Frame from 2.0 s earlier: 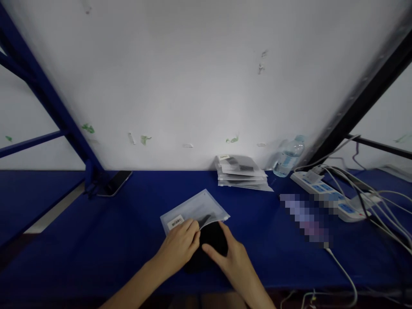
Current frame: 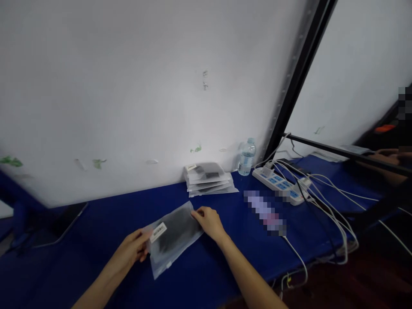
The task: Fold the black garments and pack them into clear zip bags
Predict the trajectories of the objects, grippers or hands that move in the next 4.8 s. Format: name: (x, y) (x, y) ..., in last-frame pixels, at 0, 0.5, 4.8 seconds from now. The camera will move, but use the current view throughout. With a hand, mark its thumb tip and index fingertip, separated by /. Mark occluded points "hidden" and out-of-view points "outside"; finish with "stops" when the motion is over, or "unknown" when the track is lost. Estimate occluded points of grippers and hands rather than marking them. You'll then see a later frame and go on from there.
clear zip bag with barcode label: (174, 235) (206, 166) (206, 172)
black garment: (176, 232) (206, 166) (208, 171)
left hand: (155, 229)/(154, 235) (189, 162)/(184, 158) unknown
right hand: (192, 210)/(195, 215) (222, 161)/(221, 165) (206, 227)/(199, 221)

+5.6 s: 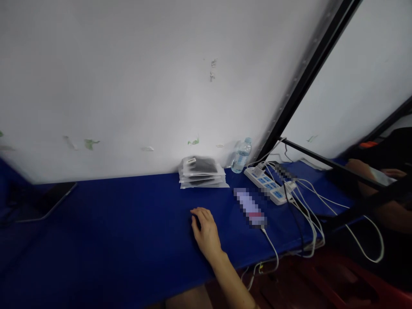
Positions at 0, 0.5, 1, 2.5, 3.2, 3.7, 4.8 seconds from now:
right hand: (196, 217)/(190, 211) (199, 194)/(199, 183) (197, 169)/(197, 161) (198, 199)/(201, 207) stops

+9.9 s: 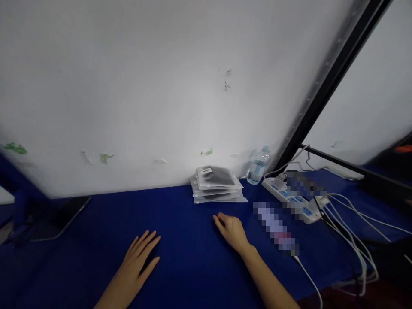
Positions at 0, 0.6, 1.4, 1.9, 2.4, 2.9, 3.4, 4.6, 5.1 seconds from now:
clear zip bag with barcode label: (216, 177) (216, 177) (216, 177) (216, 177) (216, 177) (217, 178) (217, 184) (179, 250) (177, 248)
black garment: (218, 176) (218, 176) (218, 176) (218, 176) (218, 176) (218, 177) (218, 183) (180, 248) (178, 246)
right hand: (215, 216)/(220, 226) (215, 216)/(220, 226) (215, 216)/(220, 226) (215, 216)/(220, 226) (215, 215)/(221, 226) (224, 186)/(220, 195) (214, 186)/(214, 190) (205, 243)/(205, 254) (188, 276)/(181, 270)

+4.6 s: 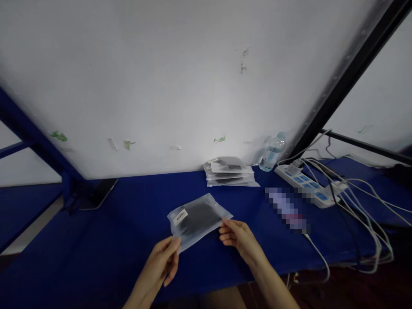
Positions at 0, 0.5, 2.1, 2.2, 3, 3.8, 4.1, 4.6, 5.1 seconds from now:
clear zip bag with barcode label: (198, 220) (197, 218) hidden hidden (137, 196) stops
black garment: (198, 219) (197, 217) (182, 261) (182, 260) (190, 248) (189, 228) (194, 228) (191, 248) (190, 238)
right hand: (220, 217)/(220, 226) (207, 239)/(201, 235) (187, 287)/(181, 263) (172, 305)/(181, 261) (209, 233)/(212, 213) (225, 209)/(221, 208) (245, 244)/(239, 239) (219, 223)/(214, 211) (212, 195)/(211, 192)

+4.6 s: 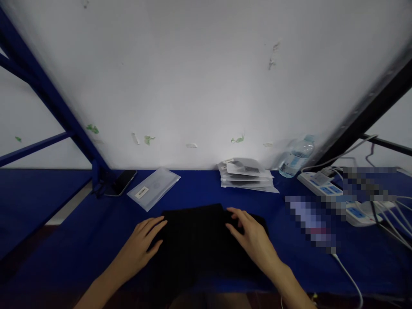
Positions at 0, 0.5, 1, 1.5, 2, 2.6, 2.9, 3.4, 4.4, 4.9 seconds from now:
clear zip bag with barcode label: (154, 188) (154, 186) (140, 193) stops
black garment: (203, 245) (202, 235) (202, 238) (212, 233) stops
clear zip bag containing a dark garment: (243, 167) (243, 167) (243, 167) (243, 167) (225, 181) (198, 205) (190, 212) (199, 214) (193, 219) (193, 222)
left hand: (159, 240)/(168, 224) (159, 188)/(163, 183) (156, 202)/(154, 190) (179, 235)/(184, 214) (178, 227)/(180, 206) (179, 208)/(185, 205) (217, 216)/(218, 209) (174, 232)/(181, 231) (190, 233)/(194, 236) (170, 217)/(183, 230)
right hand: (233, 225)/(228, 212) (227, 196)/(226, 193) (250, 218)/(246, 218) (240, 199)/(239, 196) unknown

